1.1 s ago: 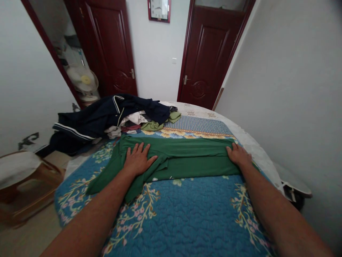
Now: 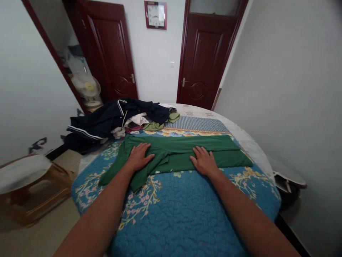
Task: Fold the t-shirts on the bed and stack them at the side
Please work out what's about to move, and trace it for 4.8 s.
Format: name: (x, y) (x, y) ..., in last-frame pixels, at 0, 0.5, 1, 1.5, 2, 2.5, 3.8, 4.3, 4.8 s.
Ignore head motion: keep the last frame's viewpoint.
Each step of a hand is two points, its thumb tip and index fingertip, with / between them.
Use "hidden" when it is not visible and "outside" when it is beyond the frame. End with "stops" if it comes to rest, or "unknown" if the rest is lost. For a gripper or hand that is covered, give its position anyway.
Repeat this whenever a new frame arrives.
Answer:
green t-shirt: (175, 154) (178, 154) (176, 152) (179, 153) (181, 154) (185, 152) (186, 152) (182, 153) (180, 154)
left hand: (153, 154)/(150, 145) (144, 177)/(146, 169) (142, 147)/(140, 152) (138, 147)/(140, 148) (142, 151)/(148, 154) (138, 157)/(146, 151) (135, 151)/(138, 144) (155, 155)/(158, 149) (144, 143)/(142, 139)
right hand: (191, 157)/(193, 149) (205, 152)/(208, 147) (177, 163)/(172, 158) (156, 156)/(156, 152) (159, 160)/(154, 151) (168, 146)/(167, 149) (170, 152)/(166, 146) (160, 158)/(155, 153) (157, 162)/(156, 152)

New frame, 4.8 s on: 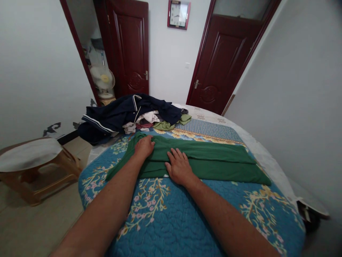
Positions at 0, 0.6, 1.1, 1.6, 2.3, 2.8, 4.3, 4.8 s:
green t-shirt: (191, 158) (193, 158) (172, 154) (176, 152) (179, 155) (178, 154) (174, 149) (175, 147)
left hand: (154, 142)/(153, 137) (165, 144)/(166, 138) (162, 140)/(157, 133) (174, 152)/(172, 142) (176, 153)/(168, 142) stops
right hand: (166, 164)/(167, 153) (168, 161)/(172, 150) (170, 159)/(178, 147) (173, 159)/(183, 147) (230, 158)/(238, 155) (243, 158)/(251, 159) (251, 157)/(256, 162) (244, 156)/(245, 155)

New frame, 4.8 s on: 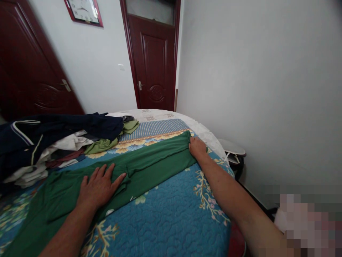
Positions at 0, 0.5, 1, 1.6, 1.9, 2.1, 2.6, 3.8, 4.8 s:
green t-shirt: (122, 168) (122, 169) (122, 169) (122, 170) (125, 171) (126, 171) (108, 184) (101, 192) (102, 190)
left hand: (122, 176)/(112, 165) (121, 175)/(113, 165) (121, 176)/(113, 165) (122, 175)/(113, 165) (123, 175)/(114, 165) (123, 175)/(114, 165) (124, 175)/(114, 165) (153, 189)/(159, 173) (157, 192)/(164, 180)
right hand: (191, 143)/(192, 141) (194, 141)/(196, 140) (195, 140)/(196, 141) (197, 141)/(197, 142) (197, 140)/(197, 141) (188, 137)/(189, 137) (155, 159)/(156, 158) (167, 153)/(164, 147) (154, 147)/(161, 141)

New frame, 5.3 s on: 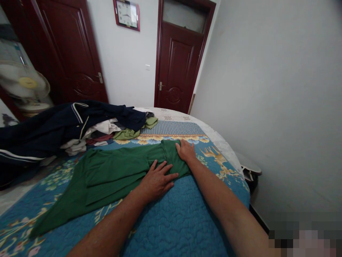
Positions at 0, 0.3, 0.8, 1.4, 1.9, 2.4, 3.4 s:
green t-shirt: (126, 173) (127, 173) (127, 173) (133, 170) (134, 170) (119, 178) (110, 178)
left hand: (173, 185)/(179, 176) (173, 184)/(179, 176) (166, 176)/(168, 176) (116, 159)/(116, 159) (113, 157)/(115, 158) (118, 157)/(121, 158) (134, 164)/(138, 153)
right hand: (177, 144)/(179, 141) (181, 154)/(185, 147) (192, 166)/(194, 157) (187, 151)/(190, 154) (185, 145)/(184, 146) (149, 143)/(152, 146) (147, 161)/(150, 151)

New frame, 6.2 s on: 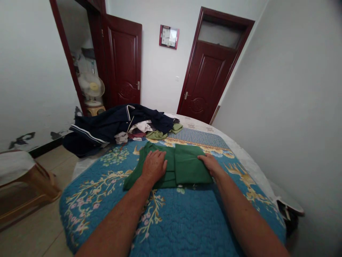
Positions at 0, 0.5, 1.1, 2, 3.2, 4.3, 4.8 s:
green t-shirt: (170, 166) (190, 168) (177, 168) (176, 164) (176, 165) stops
left hand: (165, 161)/(167, 154) (162, 158)/(159, 153) (162, 158)/(161, 155) (169, 161)/(168, 152) (177, 158)/(176, 151) (170, 154)/(165, 149) (171, 157)/(171, 153)
right hand: (198, 158)/(197, 158) (218, 161)/(218, 162) (188, 147)/(190, 148) (185, 162)/(181, 157) (178, 166)/(179, 156) (181, 166)/(188, 157) (188, 166)/(192, 157)

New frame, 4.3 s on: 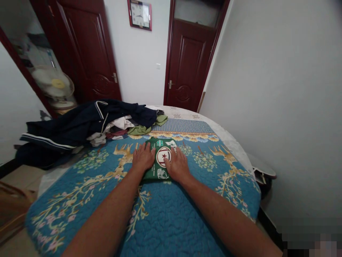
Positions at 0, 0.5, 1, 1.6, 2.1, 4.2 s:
green t-shirt: (161, 159) (163, 158) (169, 140) (161, 157) (164, 157) (199, 152)
left hand: (154, 148)/(149, 144) (153, 151)/(154, 147) (148, 139)/(160, 137) (148, 148)/(143, 145) (151, 151)/(147, 144) (162, 151)/(158, 150)
right hand: (165, 159)/(172, 148) (171, 157)/(176, 147) (169, 151)/(164, 135) (175, 166)/(171, 158) (175, 164)/(174, 153) (215, 146)/(211, 144)

